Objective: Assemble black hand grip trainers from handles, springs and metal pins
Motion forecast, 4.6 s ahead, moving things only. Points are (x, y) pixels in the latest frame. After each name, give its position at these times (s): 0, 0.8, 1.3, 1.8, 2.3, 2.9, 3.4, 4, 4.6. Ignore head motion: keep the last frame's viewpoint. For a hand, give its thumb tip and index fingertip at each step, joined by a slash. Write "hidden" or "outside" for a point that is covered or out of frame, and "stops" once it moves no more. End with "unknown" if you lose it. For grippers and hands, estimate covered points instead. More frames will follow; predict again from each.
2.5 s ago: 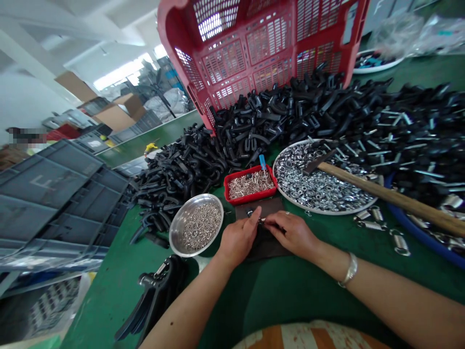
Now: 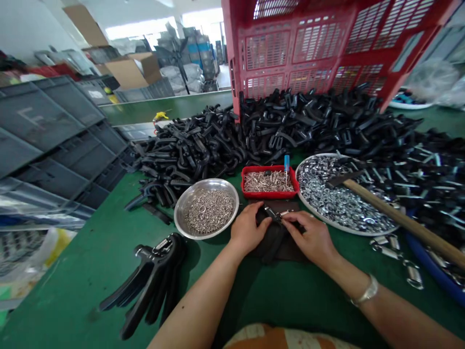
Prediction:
blue-handled awl: (287, 165) (287, 165) (286, 160) (298, 179) (303, 200) (280, 210) (314, 190) (299, 172) (310, 169)
left hand: (269, 218)/(264, 203) (267, 218)/(262, 203) (268, 218)/(264, 202) (269, 219)/(265, 202) (268, 218)/(264, 202) (268, 219)/(264, 203) (269, 218)/(263, 201) (225, 212)/(226, 208) (223, 203)/(221, 204)
right hand: (287, 221)/(283, 218) (288, 232)/(276, 228) (284, 168)/(290, 162) (286, 187)/(290, 186) (286, 209)/(290, 205) (274, 214)/(276, 210) (289, 195)/(290, 192) (290, 179)/(294, 178) (301, 171)/(306, 164)

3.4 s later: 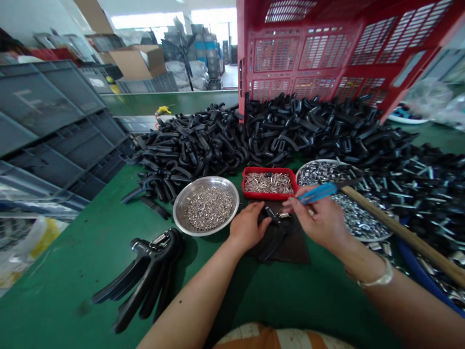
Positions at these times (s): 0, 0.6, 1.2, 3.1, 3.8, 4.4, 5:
blue-handled awl: (315, 194) (298, 177) (307, 174) (286, 170) stops
wooden-handled hammer: (391, 223) (391, 223) (391, 223) (386, 222) (379, 226) (365, 234) (352, 242)
left hand: (268, 219)/(263, 203) (225, 211)/(225, 207) (223, 202)/(221, 203) (277, 223)/(278, 220) (278, 226)/(278, 220) (274, 225)/(277, 220) (276, 219)/(278, 217)
right hand: (290, 197)/(291, 194) (289, 182)/(293, 182) (300, 175)/(305, 168) (399, 237)/(408, 232) (396, 254)/(389, 228) unknown

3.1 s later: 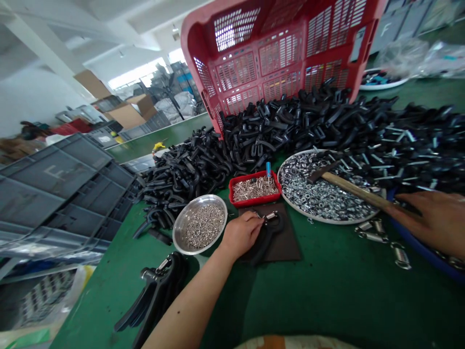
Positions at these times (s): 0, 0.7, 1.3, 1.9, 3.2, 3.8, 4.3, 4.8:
black hand grip trainer: (267, 231) (268, 231) (268, 232) (267, 231) (266, 236) (266, 235) (267, 230) (247, 250)
wooden-handled hammer: (371, 199) (352, 207) (340, 218) (329, 228) (312, 231) (318, 235) (337, 225) (365, 244)
left hand: (260, 225)/(264, 221) (262, 228)/(264, 222) (260, 227)/(263, 222) (258, 222)/(262, 219) (253, 227)/(254, 223) (252, 227)/(255, 223) (254, 231)/(253, 222) (236, 259)/(247, 271)
right hand: (385, 212)/(397, 203) (372, 232)/(363, 206) unknown

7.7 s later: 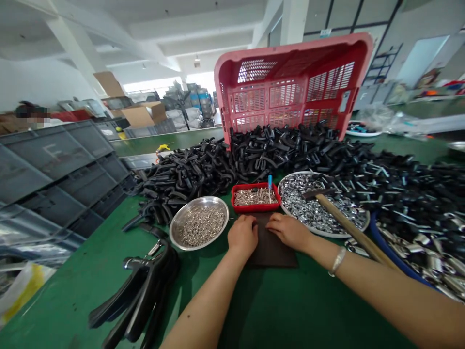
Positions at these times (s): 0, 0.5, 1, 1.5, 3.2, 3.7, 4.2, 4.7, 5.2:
left hand: (255, 227)/(255, 224) (233, 216)/(233, 216) (234, 212)/(232, 212) (236, 215)/(233, 214) (233, 211)/(232, 212) (233, 213)/(231, 214) (231, 211)/(230, 213) (235, 214)/(230, 214) (236, 219)/(237, 222)
right hand: (271, 228)/(266, 229) (268, 199)/(264, 196) (291, 209)/(285, 209) (365, 204)/(353, 201) unknown

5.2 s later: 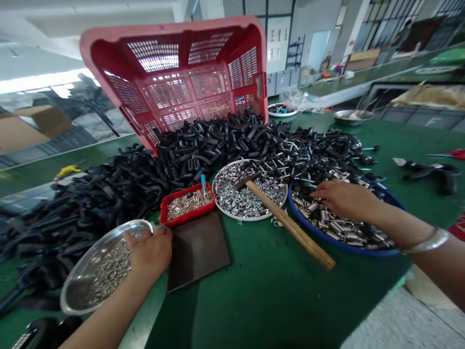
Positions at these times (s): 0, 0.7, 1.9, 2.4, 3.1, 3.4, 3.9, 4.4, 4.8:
steel coil spring: hidden (296, 209) (224, 224) (217, 222) (217, 218) (219, 216) (230, 214) (231, 198) (197, 207)
black plastic handle: hidden hidden hidden hidden hidden hidden (193, 177) (189, 176) (202, 239)
small metal eyelet nut: hidden hidden (229, 222) (217, 224) (212, 223) (215, 224) (227, 221) (229, 205) (192, 215)
left hand: (162, 240)/(169, 240) (243, 214)/(243, 211) (226, 226)/(228, 227) (213, 222)/(217, 225) (211, 223)/(208, 220) (216, 223)/(213, 216) (196, 179)/(192, 181) (172, 166)/(175, 170) (194, 213)/(208, 220)
right hand: (323, 199)/(312, 196) (296, 214)/(292, 203) (223, 226)/(225, 221) (213, 219)/(217, 216) (219, 218)/(221, 216) (220, 214)/(217, 214) (231, 215)/(227, 211) (234, 196)/(236, 190) (200, 205)/(196, 198)

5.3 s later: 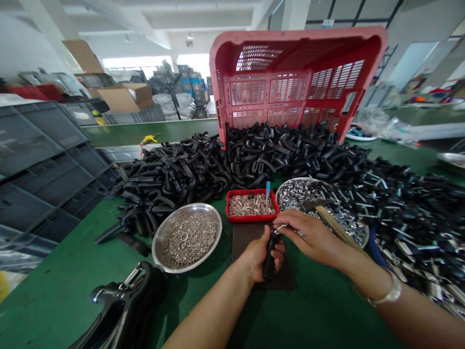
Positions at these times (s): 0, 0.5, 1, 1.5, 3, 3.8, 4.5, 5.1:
steel coil spring: (280, 227) (272, 228) (270, 226) (267, 226) (263, 221) (261, 214) (260, 218) hidden
black plastic handle: (270, 255) (265, 252) (266, 249) (265, 251) (259, 242) (263, 234) (260, 243) (269, 244)
black-knobbed adjustment screw: hidden hidden hidden hidden (265, 249) (275, 226) (274, 230) hidden
left hand: (267, 224)/(281, 241) (264, 224)/(273, 238) (265, 226)/(273, 235) (266, 226)/(273, 233) (249, 235)/(262, 245) (270, 228)/(271, 229) (269, 224)/(265, 231) (282, 262)/(273, 244)
right hand: (285, 229)/(276, 226) (296, 217)/(293, 216) (299, 224)/(294, 225) (271, 230)/(270, 228) (282, 273)/(260, 258) (275, 233)/(281, 241) (276, 229)/(277, 234) (280, 236)/(273, 229)

